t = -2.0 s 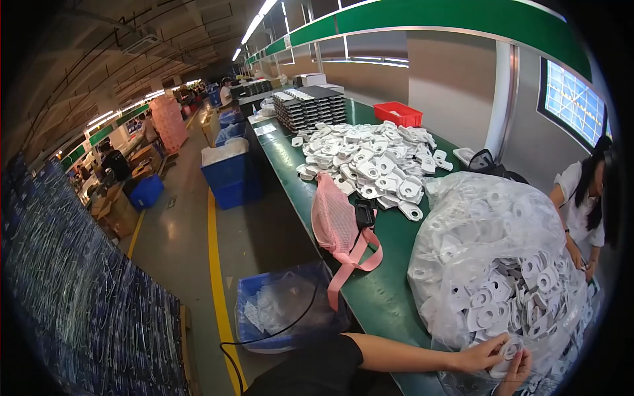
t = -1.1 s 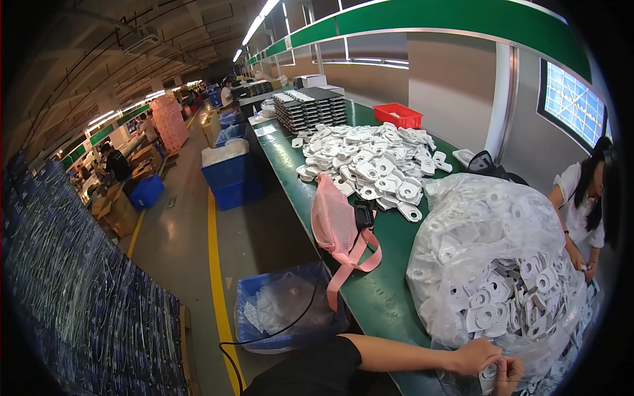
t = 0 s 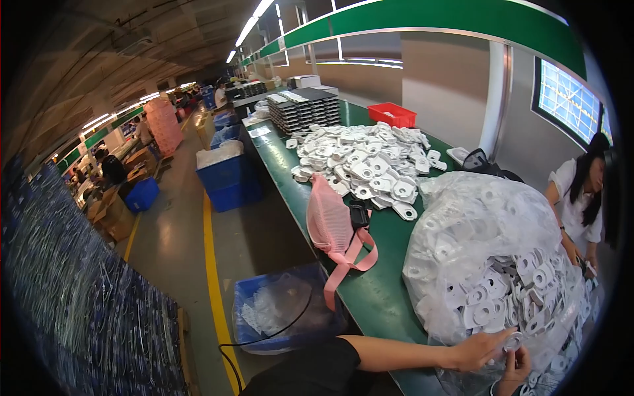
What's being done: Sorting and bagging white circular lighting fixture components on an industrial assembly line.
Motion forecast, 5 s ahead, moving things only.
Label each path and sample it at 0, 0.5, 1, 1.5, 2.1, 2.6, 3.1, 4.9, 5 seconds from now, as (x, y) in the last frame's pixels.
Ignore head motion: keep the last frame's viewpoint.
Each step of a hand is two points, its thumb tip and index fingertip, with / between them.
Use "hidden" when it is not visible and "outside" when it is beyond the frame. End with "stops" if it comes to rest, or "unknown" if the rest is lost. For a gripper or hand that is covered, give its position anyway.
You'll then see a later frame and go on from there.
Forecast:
white plastic plate with round hole: (511, 344) (418, 146) hidden hidden hidden hidden hidden hidden hidden
white plastic plate with round hole: hidden (478, 352) (478, 352) (478, 352) (490, 355) (490, 337) (490, 330) (492, 351) (491, 352)
white C-shaped plastic ring: hidden (497, 387) (497, 387) (497, 387) (497, 387) hidden hidden (523, 346) (512, 340)
left hand: (496, 352)/(514, 324) (422, 149)/(419, 151) (473, 211)/(475, 185) (465, 331)/(475, 307) (497, 340)/(500, 351) (499, 325)/(501, 332) (495, 319)/(498, 323) (480, 361)/(496, 347) (479, 361)/(496, 348)
right hand: (510, 351)/(519, 342) (525, 352)/(523, 348) (527, 356)/(528, 354) (524, 391)/(531, 389) (553, 366)/(557, 360) (507, 359)/(515, 350) (484, 370)/(493, 360) (515, 364)/(519, 360) (505, 362)/(511, 354)

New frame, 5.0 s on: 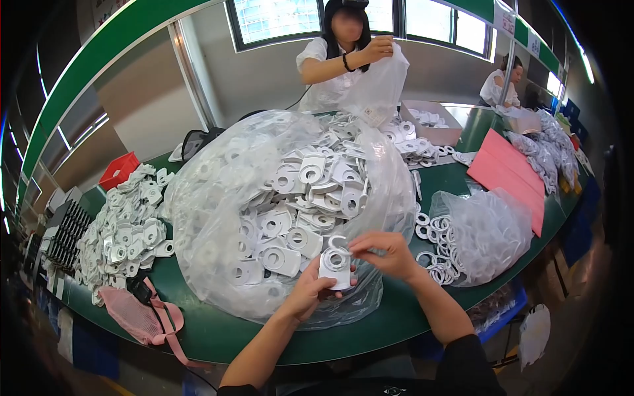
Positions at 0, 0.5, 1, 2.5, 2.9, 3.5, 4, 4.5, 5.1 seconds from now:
white plastic plate with round hole: (335, 268) (334, 270) (337, 275) (344, 284) (344, 285) (340, 289) (341, 287) (338, 277) (341, 275)
white C-shaped plastic ring: (339, 244) (336, 261) (340, 266) (349, 277) (349, 277) (343, 283) (346, 277) (339, 272) (333, 274)
left hand: (336, 282)/(340, 255) (333, 277)/(340, 257) (339, 278)/(342, 260) (342, 290)/(344, 273) (342, 280)/(342, 272) (331, 270)/(333, 279) (332, 267)/(337, 279) (330, 267)/(337, 272) (327, 266)/(326, 269)
right hand: (363, 254)/(358, 246) (361, 265)/(351, 263) (352, 257)/(345, 246) (350, 266)/(348, 264) (347, 266)/(346, 265) (342, 272)/(341, 267) (343, 259)/(340, 262) (346, 260)/(338, 256) (339, 264)/(339, 262)

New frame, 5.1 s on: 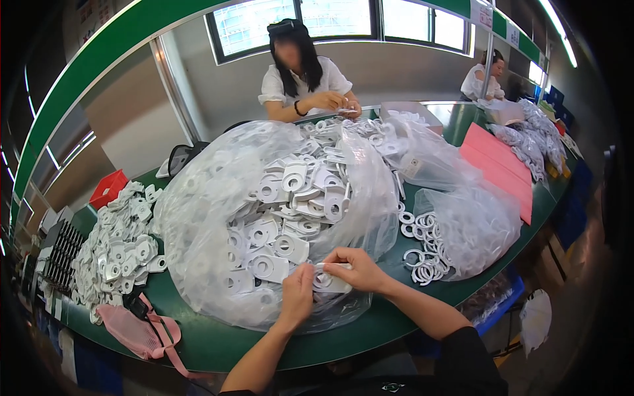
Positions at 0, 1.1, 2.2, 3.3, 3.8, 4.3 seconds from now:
empty clear plastic bag: (428, 156) (428, 156) (464, 121) (104, 380) (68, 352) (155, 394)
left hand: (317, 270)/(316, 274) (176, 238)/(166, 228) (128, 249)/(132, 233) (103, 384)/(100, 357) (97, 358)/(89, 358) outside
right hand: (328, 268)/(328, 266) (386, 204)/(387, 192) (487, 102)/(491, 101) (342, 323)/(329, 323) (343, 317)/(334, 321) (345, 314)/(336, 318)

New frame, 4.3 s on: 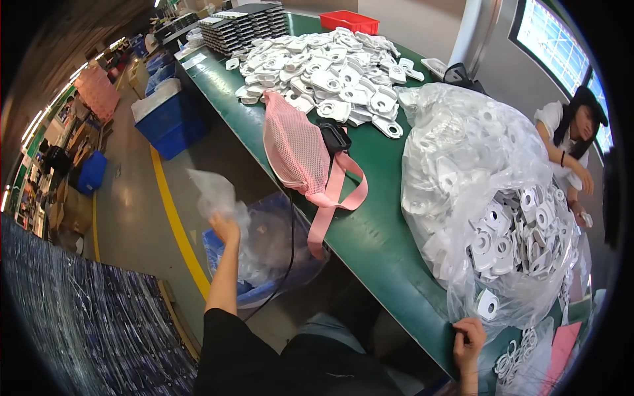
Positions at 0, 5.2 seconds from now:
left hand: (232, 220)/(218, 212) (356, 332)/(378, 318)

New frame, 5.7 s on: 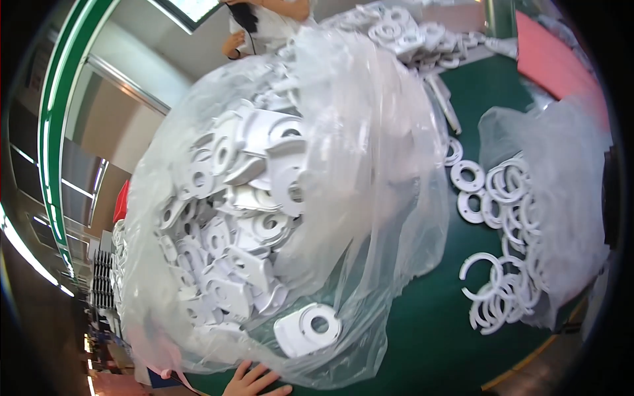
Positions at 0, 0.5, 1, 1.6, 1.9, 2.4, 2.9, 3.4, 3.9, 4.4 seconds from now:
left hand: outside/(289, 389) outside/(303, 395) (380, 375)/(373, 371) (421, 352)/(418, 350) (419, 356)/(421, 350) outside outside outside/(226, 385) outside outside/(344, 393)

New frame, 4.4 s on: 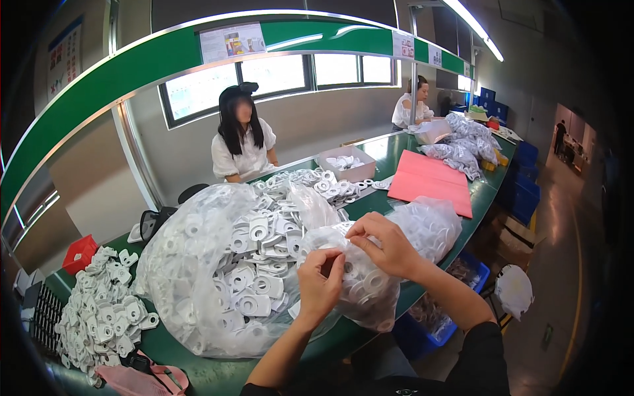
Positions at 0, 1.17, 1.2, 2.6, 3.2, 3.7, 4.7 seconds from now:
left hand: (345, 259)/(340, 254) (351, 261)/(350, 257) (351, 261)/(349, 258) (350, 261)/(347, 256) (326, 255)/(327, 251) (332, 246)/(328, 242) (325, 256)/(318, 250)
right hand: (355, 241)/(354, 237) (365, 251)/(369, 244) (367, 250)/(371, 243) (364, 250)/(363, 247) (340, 246)/(347, 246) (336, 248)/(341, 247) (326, 254)/(331, 245)

